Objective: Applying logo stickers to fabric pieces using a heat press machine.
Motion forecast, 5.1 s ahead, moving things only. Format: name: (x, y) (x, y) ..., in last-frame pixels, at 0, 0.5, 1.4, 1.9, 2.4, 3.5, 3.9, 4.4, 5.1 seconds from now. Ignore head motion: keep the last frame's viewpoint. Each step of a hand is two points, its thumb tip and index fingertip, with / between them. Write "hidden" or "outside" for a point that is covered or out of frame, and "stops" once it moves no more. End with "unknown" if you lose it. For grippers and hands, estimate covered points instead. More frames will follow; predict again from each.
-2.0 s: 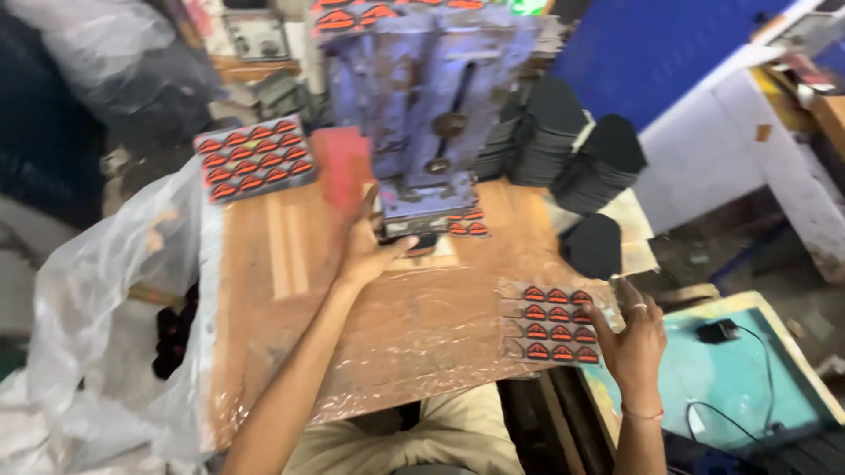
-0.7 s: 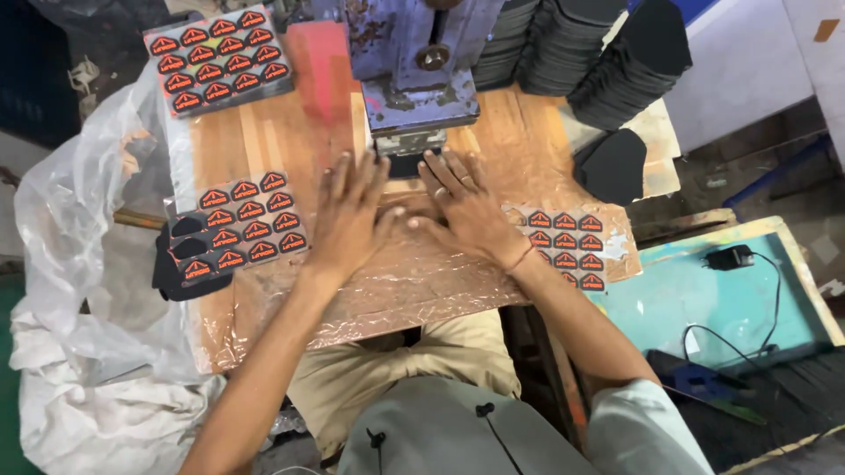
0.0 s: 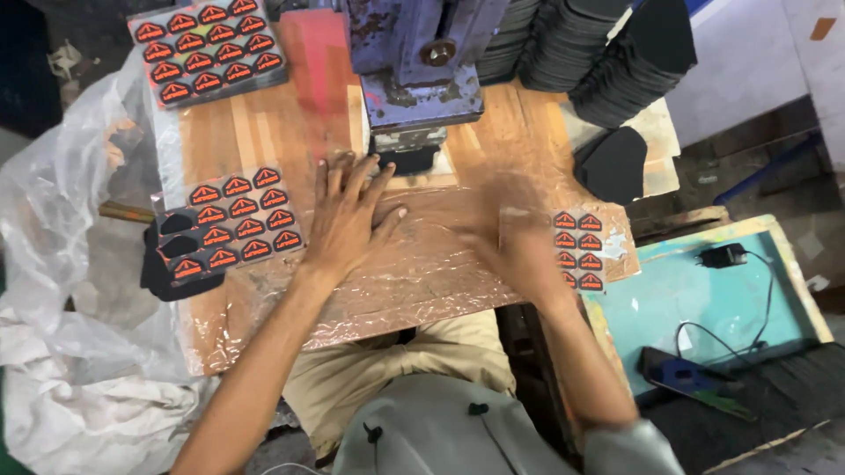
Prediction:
clear sheet of orange logo stickers: (227, 224) (227, 224) (227, 224) (227, 224) (227, 224) (447, 205) (522, 198) (537, 212) (568, 237)
clear sheet of orange logo stickers: (568, 251) (505, 230) (429, 177) (429, 177) (425, 165) (425, 165) (425, 165) (425, 165) (369, 218)
black fabric piece: (174, 261) (174, 261) (174, 261) (174, 261) (174, 261) (382, 244) (362, 229) (71, 256) hidden
black fabric piece: (408, 160) (408, 160) (408, 160) (408, 160) (408, 160) (408, 160) (408, 160) (408, 160) (307, 171)
left hand: (402, 212)/(388, 166) (403, 216)/(387, 166) (379, 195)/(385, 159) (378, 194)/(387, 160) (287, 217)/(237, 179) (377, 194)/(381, 214) (407, 254)/(400, 232) (373, 176)/(322, 122) (328, 201)/(314, 184)
right hand: (475, 236)/(490, 213) (530, 233)/(532, 219) (465, 164)/(478, 132) (466, 165)/(478, 134) (489, 202)/(497, 170) (440, 284)/(429, 271) (533, 238)/(539, 219) (574, 220)/(582, 204) (616, 184)/(622, 176)

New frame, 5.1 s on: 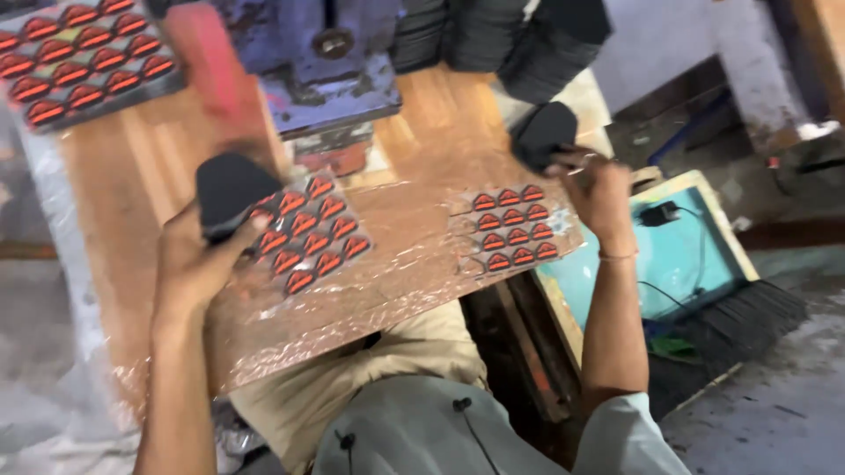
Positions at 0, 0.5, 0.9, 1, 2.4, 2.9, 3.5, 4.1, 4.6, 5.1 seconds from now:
clear sheet of orange logo stickers: (503, 231) (503, 231) (503, 231) (503, 231) (365, 179) stops
clear sheet of orange logo stickers: (301, 237) (132, 293) (132, 293) (132, 293) (132, 293) (132, 293) (132, 293) (320, 297) (301, 284) (452, 221)
black fabric piece: (235, 194) (99, 242) (99, 242) (99, 242) (99, 242) (99, 242) (99, 242) (293, 257) (310, 224) (235, 251)
black fabric piece: (544, 137) (353, 181) (345, 164) (345, 162) (337, 168) stops
left hand: (264, 222)/(247, 205) (241, 230)/(175, 187) (342, 209)/(317, 162) (344, 213)/(318, 165) (333, 217)/(304, 164) (335, 217)/(322, 173) (269, 222)/(231, 174) (306, 275)/(302, 251) (322, 226)/(313, 226) (208, 264)/(162, 229)
right hand: (558, 171)/(563, 162) (376, 268)/(375, 204) (373, 220)/(366, 159) (371, 220)/(366, 161) (410, 161)/(403, 134) (410, 163)/(407, 130) (426, 189)/(426, 151) (364, 274)/(365, 240) (359, 296)/(353, 275) (493, 197)/(497, 176)

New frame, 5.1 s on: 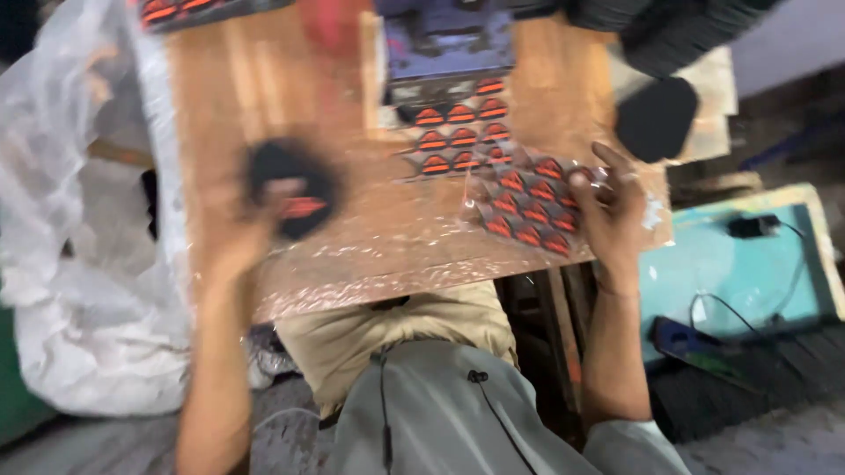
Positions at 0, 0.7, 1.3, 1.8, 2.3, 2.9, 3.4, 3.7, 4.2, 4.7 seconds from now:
clear sheet of orange logo stickers: (452, 132) (465, 133) (271, 226) (218, 220) (218, 220) (218, 220) (218, 220) (218, 220) (218, 220) (217, 241)
clear sheet of orange logo stickers: (526, 201) (594, 233) (594, 233) (594, 233) (594, 233) (450, 177) (449, 123) (448, 123) (450, 128) (456, 124)
black fabric piece: (412, 113) (421, 106) (228, 164) (176, 159) (176, 159) (176, 159) (176, 159) (176, 159) (176, 159) (148, 199)
black fabric piece: (656, 119) (656, 119) (485, 172) (422, 119) stops
left hand: (263, 197)/(224, 154) (430, 114)/(410, 61) (242, 193)/(228, 202) (412, 168)/(391, 108) (414, 176)/(399, 121) (410, 185)/(403, 131) (405, 174)/(387, 111) (406, 169)/(400, 119) (405, 171)/(402, 120) (183, 216)/(147, 191)
right hand: (572, 182)/(582, 159) (647, 182)/(691, 159) (505, 241)/(512, 212) (433, 184)/(444, 120) (459, 196)/(473, 170) (530, 185)/(524, 168) (501, 123)/(501, 91) (503, 113)/(505, 84) (503, 114)/(505, 85) (536, 216)/(536, 194)

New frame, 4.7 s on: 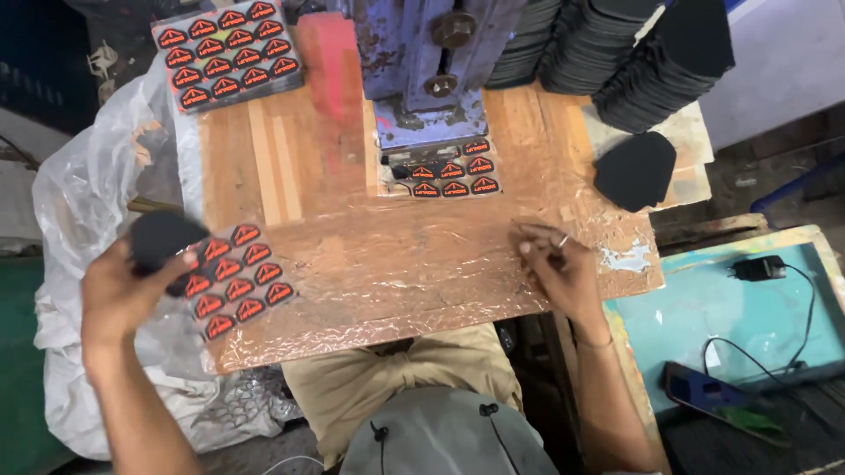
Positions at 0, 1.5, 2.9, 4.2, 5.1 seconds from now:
clear sheet of orange logo stickers: (227, 282) (520, 234) (579, 258) (598, 269) (430, 166)
black fabric piece: (635, 170) (635, 170) (410, 161) (396, 163) (396, 163)
left hand: (197, 260)/(167, 239) (298, 195)/(256, 151) (408, 213)/(384, 155) (403, 215)/(392, 169) (403, 215)/(386, 169)
right hand: (522, 248)/(521, 227) (567, 208)/(574, 192) (425, 220)/(436, 157) (629, 248)/(666, 237) (483, 149)/(483, 124)

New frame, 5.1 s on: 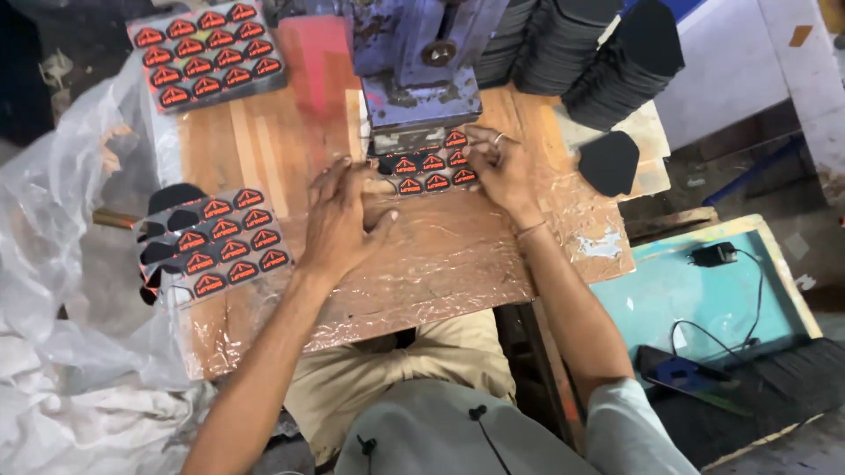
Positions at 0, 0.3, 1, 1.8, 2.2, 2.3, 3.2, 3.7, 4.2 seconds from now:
clear sheet of orange logo stickers: (422, 164) (422, 166) (425, 162) (434, 156) (434, 156) (434, 156) (434, 156) (431, 148) (259, 209)
clear sheet of orange logo stickers: (216, 245) (216, 245) (216, 245) (381, 259) (360, 271) (362, 333) (521, 209) (528, 223) (528, 223)
black fabric piece: (174, 219) (174, 219) (174, 219) (346, 228) (364, 212) (370, 215) hidden hidden hidden
black fabric piece: (396, 164) (396, 164) (396, 164) (396, 164) (396, 164) (396, 164) (396, 164) (405, 135) (207, 185)
black fabric piece: (609, 162) (609, 162) (609, 162) (609, 162) (609, 162) (609, 162) (609, 162) (614, 156) (477, 172)
left hand: (393, 214)/(377, 170) (393, 213)/(380, 167) (397, 213)/(383, 169) (362, 242)/(351, 221) (380, 186)/(376, 182) (383, 189)/(378, 186) (272, 155)/(235, 132) (417, 130)/(379, 62) (241, 222)/(200, 181)
right hand: (466, 152)/(466, 129) (467, 156)/(468, 132) (468, 151)/(467, 128) (428, 250)/(429, 217) (411, 269)/(409, 265) (411, 314)/(399, 310) (564, 197)/(571, 187) (604, 181)/(627, 152) (501, 235)/(504, 220)

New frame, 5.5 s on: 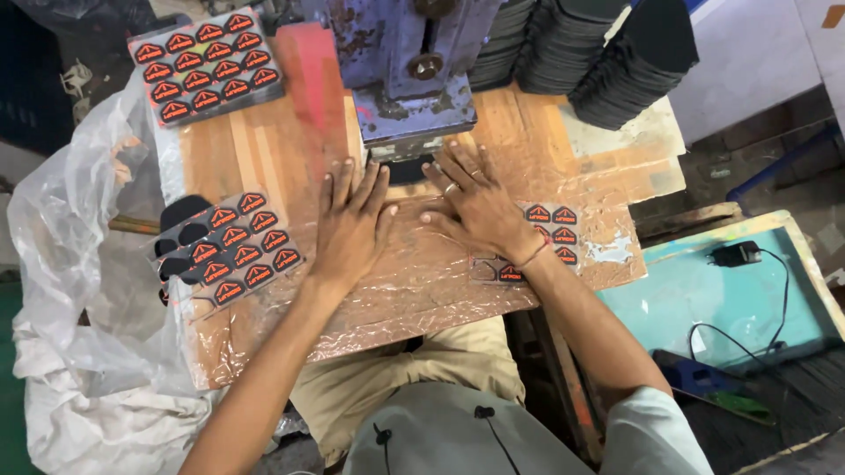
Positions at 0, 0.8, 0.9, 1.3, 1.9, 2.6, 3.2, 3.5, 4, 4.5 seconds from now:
clear sheet of orange logo stickers: (227, 255) (227, 255) (227, 255) (227, 255) (227, 255) (227, 255) (351, 306) (410, 265) (527, 286) (542, 206)
clear sheet of orange logo stickers: (533, 243) (636, 251) (624, 255) (431, 179) (417, 162) (444, 157) stops
black fabric piece: (186, 231) (186, 231) (186, 231) (186, 231) (186, 231) (186, 231) (294, 288) (373, 235) (359, 259) hidden
left hand: (392, 206)/(383, 169) (394, 214)/(384, 174) (392, 214)/(382, 174) (396, 212)/(381, 164) (400, 211)/(384, 166) (391, 224)/(381, 172) (307, 313)/(283, 272) (375, 223)/(379, 219) (347, 249)/(329, 211) (204, 224)/(173, 204)
right hand: (423, 218)/(429, 164) (662, 261)/(667, 263) (646, 255)/(649, 253) (464, 172)/(460, 151) (462, 137)/(464, 125) (472, 161)/(470, 172) (464, 302)/(488, 229) (430, 237)/(426, 224) (533, 255)/(529, 248) (579, 186)/(589, 169)

